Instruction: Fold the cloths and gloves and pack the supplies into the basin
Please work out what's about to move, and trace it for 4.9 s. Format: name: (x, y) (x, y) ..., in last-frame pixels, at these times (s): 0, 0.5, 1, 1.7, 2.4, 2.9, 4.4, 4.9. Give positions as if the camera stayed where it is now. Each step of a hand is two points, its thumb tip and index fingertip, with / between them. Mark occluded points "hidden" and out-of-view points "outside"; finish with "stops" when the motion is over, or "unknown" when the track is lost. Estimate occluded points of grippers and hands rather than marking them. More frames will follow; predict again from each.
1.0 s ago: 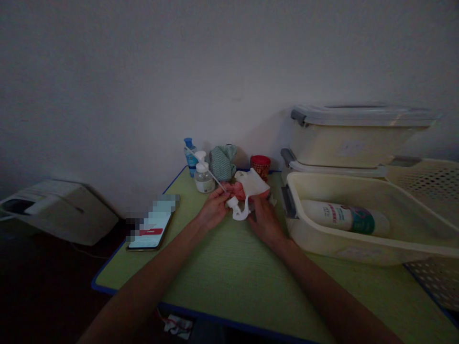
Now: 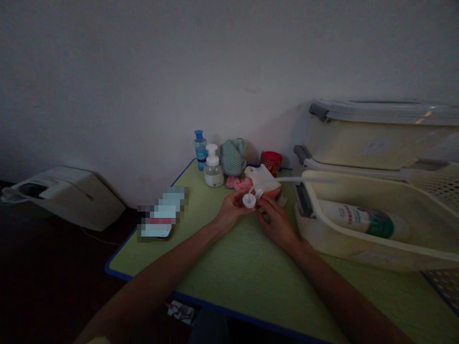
white spray trigger head with tube: (251, 198) (243, 196) (235, 199) (233, 193) (227, 189) (241, 189) (328, 194) (332, 196)
left hand: (257, 209)/(253, 192) (249, 193)/(248, 190) (243, 206)/(243, 203) (232, 200)/(236, 188) (228, 195)/(228, 186) (233, 187)/(238, 187) (313, 188)/(321, 190) (309, 195)/(323, 194)
right hand: (258, 211)/(250, 201) (257, 214)/(244, 199) (259, 208)/(267, 184) (269, 199)/(270, 203) (288, 214)/(279, 210) (361, 187)/(325, 189) (414, 215)/(401, 218) unknown

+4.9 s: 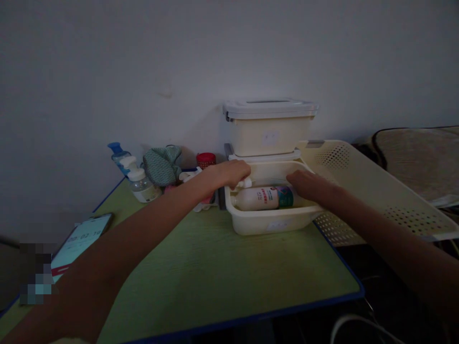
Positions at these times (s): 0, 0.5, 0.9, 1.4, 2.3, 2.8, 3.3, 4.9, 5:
white latex glove: (191, 176) (191, 176) (191, 176) (191, 176) (190, 186) (175, 184) (187, 215) (166, 220) (169, 223)
left hand: (231, 186)/(240, 183) (231, 186)/(239, 183) (235, 179)/(237, 178) (198, 187)/(200, 173) (188, 202)/(194, 202) (166, 186)/(169, 185) (187, 211)/(187, 207) unknown

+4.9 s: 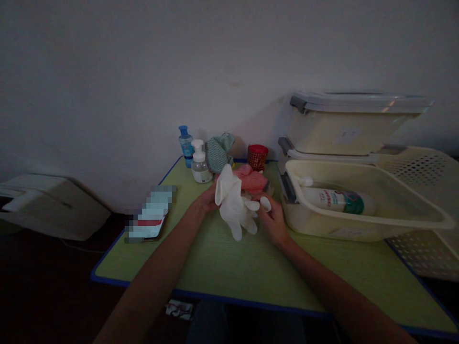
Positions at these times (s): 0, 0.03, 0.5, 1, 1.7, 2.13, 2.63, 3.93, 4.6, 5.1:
white latex glove: (234, 203) (237, 206) (245, 217) (246, 221) (246, 221) (246, 221) (246, 221) (248, 220) (240, 202) (240, 215)
white latex glove: hidden hidden hidden (258, 187) (258, 187) (257, 186) hidden (216, 185) (222, 181) (222, 181)
pink cloth: (250, 179) (250, 179) (249, 180) (246, 172) (248, 156) (245, 158) stops
right hand: (254, 202)/(253, 207) (254, 202)/(253, 208) (250, 212)/(247, 216) (248, 213)/(242, 216) (244, 217)/(241, 218) (243, 217)/(241, 219) (244, 217)/(241, 217) (253, 211)/(241, 209) (252, 201)/(249, 191) (244, 206)/(249, 200)

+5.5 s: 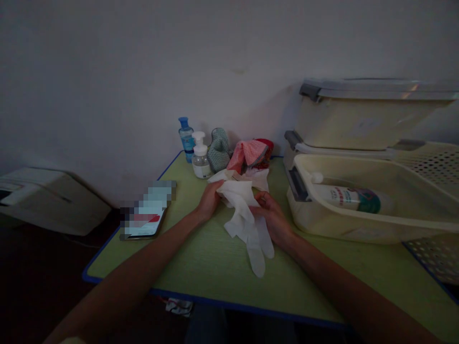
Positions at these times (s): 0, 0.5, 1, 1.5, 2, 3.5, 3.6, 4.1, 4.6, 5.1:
white latex glove: (245, 213) (244, 213) (241, 219) (237, 226) (242, 228) (243, 215) (241, 212) (275, 212) (285, 197) (272, 166)
white latex glove: (224, 176) (224, 176) (224, 176) (224, 176) (224, 176) hidden hidden (224, 181) (212, 184) (199, 183)
left hand: (224, 180)/(229, 180) (214, 182)/(225, 188) (233, 202)/(231, 189) (232, 201)/(233, 192) (232, 190)/(235, 187) (235, 183)/(230, 180) (232, 179)/(230, 172) (224, 201)/(224, 199) (194, 196)/(201, 192) (248, 108)/(254, 125)
right hand: (248, 208)/(257, 199) (249, 207)/(259, 202) (253, 225)/(248, 188) (254, 225)/(243, 198) (252, 210)/(244, 200) (250, 208)/(246, 181) (251, 203)/(247, 178) (288, 185)/(284, 157) (306, 155)/(310, 121) (288, 96)/(289, 62)

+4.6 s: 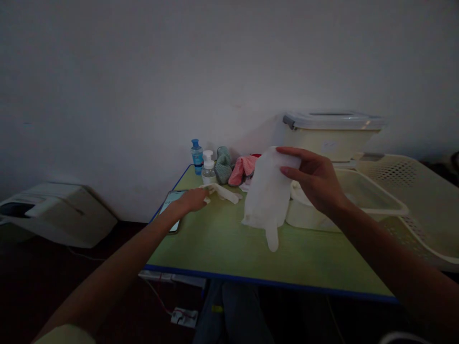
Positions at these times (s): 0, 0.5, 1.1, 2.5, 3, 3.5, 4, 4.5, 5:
white latex glove: (268, 191) (259, 175) (238, 153) (248, 223) (247, 230) (248, 221) (248, 223) (248, 222) (242, 222)
left hand: (205, 201)/(210, 198) (246, 143)/(250, 151) (228, 118)/(227, 115) (226, 254)/(233, 258) (255, 244)/(260, 238) (258, 266)/(272, 238) (258, 270)/(272, 238) (258, 273)/(272, 239) unknown
right hand: (278, 168)/(279, 151) (266, 140)/(265, 125) (276, 119)/(280, 114) (275, 273)/(268, 275) (258, 205)/(247, 203) (247, 209)/(240, 198) (241, 208)/(238, 197) (247, 199)/(247, 185) (250, 188)/(249, 184)

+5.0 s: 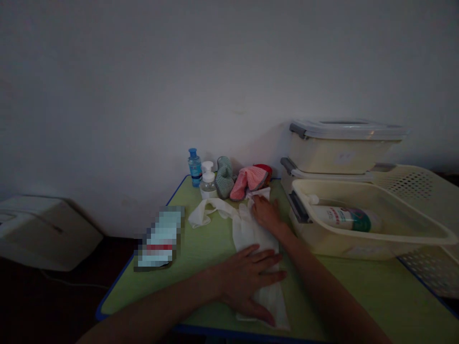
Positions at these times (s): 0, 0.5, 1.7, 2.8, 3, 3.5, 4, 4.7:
white latex glove: (210, 208) (210, 208) (210, 208) (204, 214) (208, 208) (238, 209) (251, 220) (249, 223)
right hand: (254, 204)/(253, 199) (260, 195)/(257, 197) (260, 197)/(256, 201) (215, 211)/(205, 208) (220, 201)/(214, 201) (253, 215)/(252, 211) (265, 226)/(255, 204) (264, 218)/(260, 202)

